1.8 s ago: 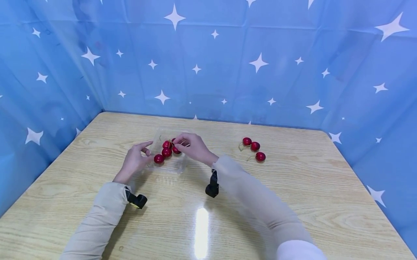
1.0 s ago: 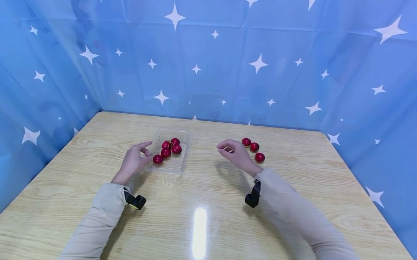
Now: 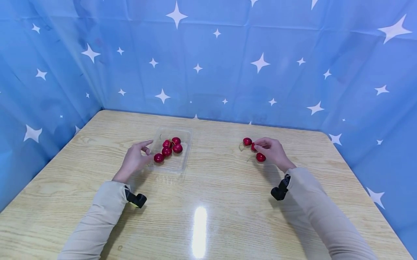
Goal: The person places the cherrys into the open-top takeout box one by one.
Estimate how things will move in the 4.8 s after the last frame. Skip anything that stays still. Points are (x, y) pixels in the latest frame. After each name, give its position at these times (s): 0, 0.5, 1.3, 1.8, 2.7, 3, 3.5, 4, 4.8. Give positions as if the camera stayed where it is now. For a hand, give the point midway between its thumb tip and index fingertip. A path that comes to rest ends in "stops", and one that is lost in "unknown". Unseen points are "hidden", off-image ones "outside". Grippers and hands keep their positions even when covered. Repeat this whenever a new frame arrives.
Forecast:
red cherry: (261, 157) (261, 157) (261, 157) (260, 156) (259, 164) (259, 165) (259, 166) (259, 166) (253, 164)
right hand: (259, 146) (261, 150) (257, 156) (256, 158) (257, 155) (256, 157) (255, 158) (253, 158) (249, 154)

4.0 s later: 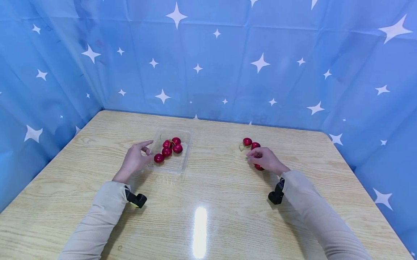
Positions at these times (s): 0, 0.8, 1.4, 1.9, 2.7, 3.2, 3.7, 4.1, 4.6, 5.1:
red cherry: (259, 166) (253, 164) (244, 163) (236, 162) (216, 159) (203, 154) (186, 154) (178, 152) (170, 150) (168, 155)
right hand: (253, 159) (249, 154) (245, 151) (238, 150) (218, 147) (205, 140) (189, 139) (181, 140) (175, 139) (172, 143)

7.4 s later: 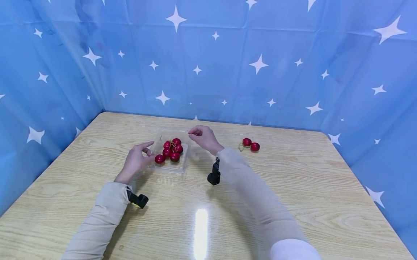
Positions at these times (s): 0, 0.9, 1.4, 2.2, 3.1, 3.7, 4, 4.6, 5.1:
pair of red cherries: (251, 144) (251, 144) (251, 144) (248, 142) (245, 143) (238, 145) (235, 145) (234, 146) (232, 148)
right hand: (194, 135) (234, 142) (245, 147) (246, 150) (246, 152) (243, 150) (241, 149) (240, 145) (240, 144)

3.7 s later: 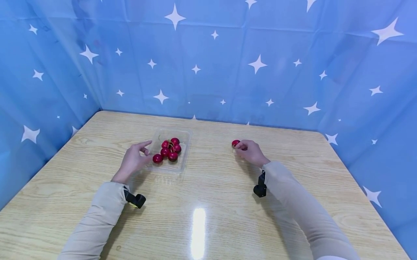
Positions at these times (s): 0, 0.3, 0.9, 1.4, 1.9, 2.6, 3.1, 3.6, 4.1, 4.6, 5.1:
pair of red cherries: (238, 144) (235, 145) (234, 146) (232, 148) (232, 151) (227, 152) (223, 151) (212, 155) (200, 149) (183, 147) (171, 154)
right hand: (241, 150) (240, 148) (239, 145) (238, 144) (236, 143) (233, 143) (228, 143) (217, 144) (204, 136) (188, 133) (174, 142)

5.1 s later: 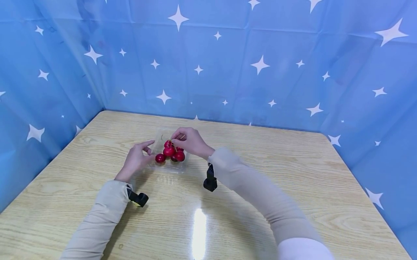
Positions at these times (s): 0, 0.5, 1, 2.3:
pair of red cherries: (174, 154) (172, 161) stops
right hand: (177, 141) (172, 149) stops

